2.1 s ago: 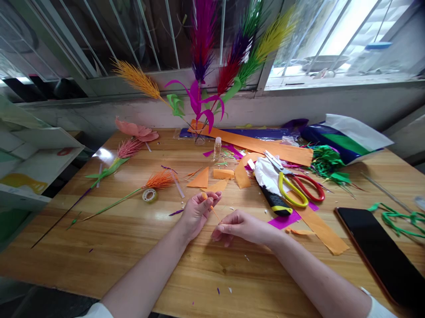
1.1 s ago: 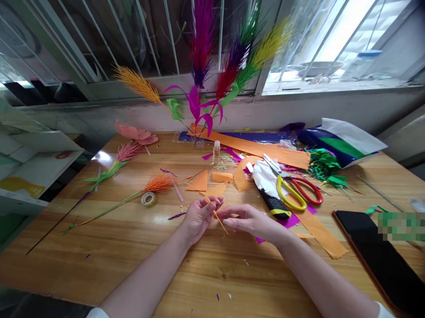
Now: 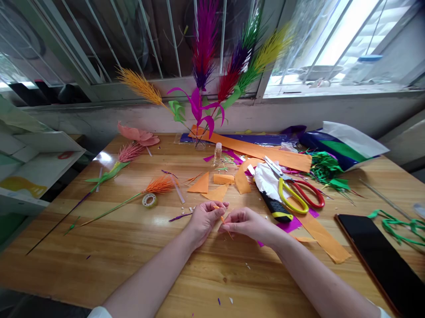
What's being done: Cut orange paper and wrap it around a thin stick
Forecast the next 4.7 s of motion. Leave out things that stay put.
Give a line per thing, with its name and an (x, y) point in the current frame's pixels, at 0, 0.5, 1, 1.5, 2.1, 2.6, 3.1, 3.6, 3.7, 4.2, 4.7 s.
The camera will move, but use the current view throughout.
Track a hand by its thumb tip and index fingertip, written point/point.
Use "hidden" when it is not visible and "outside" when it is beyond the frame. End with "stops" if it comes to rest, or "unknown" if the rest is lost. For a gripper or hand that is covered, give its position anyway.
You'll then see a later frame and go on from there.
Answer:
left hand: (224, 210)/(219, 213) (223, 208)/(221, 210) (221, 206)/(221, 207) (218, 204)/(221, 201) (222, 207)/(225, 208) (223, 210)/(218, 212) (220, 208)/(219, 208) (209, 199)/(213, 195) (212, 201)/(217, 198) (216, 205)/(223, 202) (220, 209)/(216, 214)

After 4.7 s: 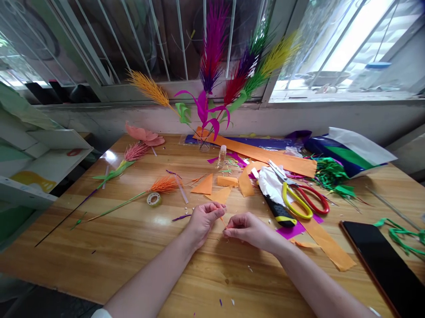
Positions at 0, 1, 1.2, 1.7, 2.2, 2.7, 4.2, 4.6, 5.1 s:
thin twisted orange paper spike: (222, 221) (200, 189) hidden hidden hidden hidden hidden hidden hidden
orange crepe paper triangle: (222, 193) (222, 193) (222, 193) (222, 193) (228, 206) (225, 207) stops
left hand: (224, 210)/(219, 215) (211, 191)/(204, 195) (214, 185)/(207, 184) (209, 183)/(208, 183) (224, 228)/(230, 225) (221, 211)/(219, 213) (258, 183)/(257, 189) (261, 186)/(257, 190) (259, 186)/(257, 192)
right hand: (223, 232)/(228, 238) (239, 243)/(242, 243) (240, 242)/(242, 242) (236, 226)/(238, 229) (236, 212)/(229, 210) (262, 189)/(271, 183) (263, 192)/(259, 183) (264, 191)/(258, 190) (263, 192)/(257, 191)

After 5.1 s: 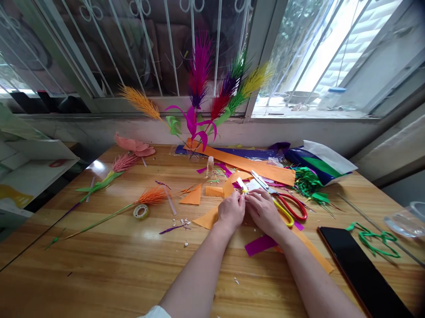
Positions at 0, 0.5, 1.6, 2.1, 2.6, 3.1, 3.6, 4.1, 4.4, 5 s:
left hand: (243, 195)/(243, 201) (249, 192)/(246, 202) (227, 203)/(235, 210) (208, 210)/(208, 214) (211, 211)/(216, 218) (210, 210)/(210, 223) (212, 215)/(211, 227) (209, 213)/(210, 235) (204, 211)/(206, 219) (204, 223)/(207, 221)
right hand: (247, 202)/(242, 201) (247, 196)/(248, 204) (231, 210)/(229, 208) (232, 215)/(231, 204) (233, 214)/(231, 208) (230, 214)/(227, 210) (218, 222)/(215, 219) (214, 224)/(210, 225) (217, 221)/(214, 222) (215, 224)/(212, 226)

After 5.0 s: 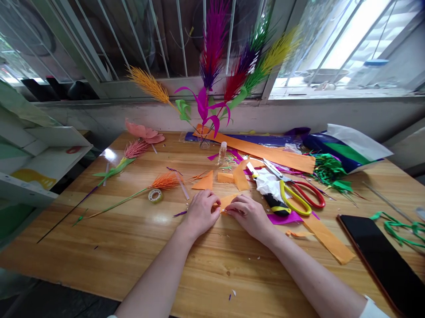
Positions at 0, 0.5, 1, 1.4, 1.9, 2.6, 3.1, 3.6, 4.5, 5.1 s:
left hand: (218, 208)/(221, 206) (222, 215)/(225, 211) (220, 211)/(223, 210) (220, 212)/(223, 210) (222, 213)/(225, 210) (220, 209)/(222, 209) (225, 226)/(226, 205) (225, 220)/(224, 202) (227, 214)/(225, 197) (229, 209)/(223, 188)
right hand: (229, 209)/(226, 211) (228, 209)/(226, 211) (228, 211)/(226, 211) (228, 209)/(226, 211) (228, 209)/(227, 210) (226, 210)/(225, 210) (227, 207)/(226, 209) (228, 208)/(227, 206) (230, 203)/(227, 203) (231, 200)/(229, 201)

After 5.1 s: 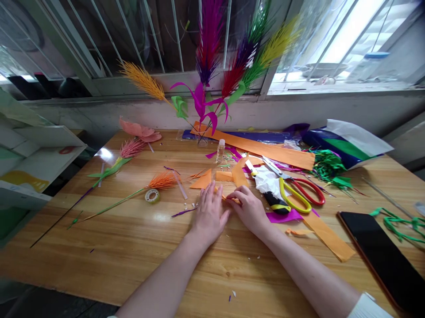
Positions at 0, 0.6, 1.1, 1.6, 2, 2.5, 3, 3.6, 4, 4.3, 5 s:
orange crepe paper triangle: (228, 199) (229, 208) (233, 214) (234, 212) (231, 212) (233, 214) (227, 213) (231, 213) (226, 211) (229, 211) (227, 207)
left hand: (228, 209)/(221, 187) (232, 199)/(236, 199) (232, 202)/(239, 206) (232, 200)/(242, 202) (231, 200)/(237, 202) (231, 200)/(242, 200) (229, 198)/(232, 200) (230, 200)/(233, 198) (227, 198)/(229, 197) (227, 200)/(232, 199) (224, 194)/(229, 193)
right hand: (230, 198)/(228, 200) (229, 206)/(222, 207) (232, 211)/(228, 223) (233, 208)/(226, 221) (229, 213)/(225, 226) (234, 214)/(226, 225) (227, 216)/(223, 229) (232, 219)/(226, 234) (229, 222)/(223, 236) stops

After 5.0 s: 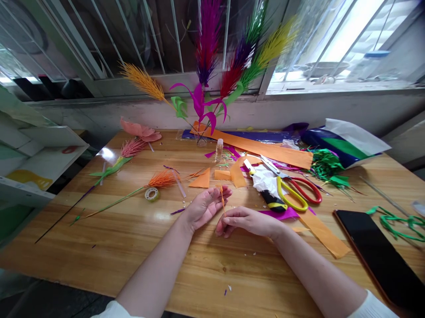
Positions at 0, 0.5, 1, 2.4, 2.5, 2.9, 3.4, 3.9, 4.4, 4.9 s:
right hand: (226, 219)/(219, 232) (227, 220)/(221, 234) (225, 222)/(221, 236) (224, 210)/(223, 214) (224, 208)/(222, 215) (224, 210)/(221, 213) (220, 211)/(224, 215) (222, 212)/(225, 217) (222, 214)/(225, 219) (221, 215)/(224, 221)

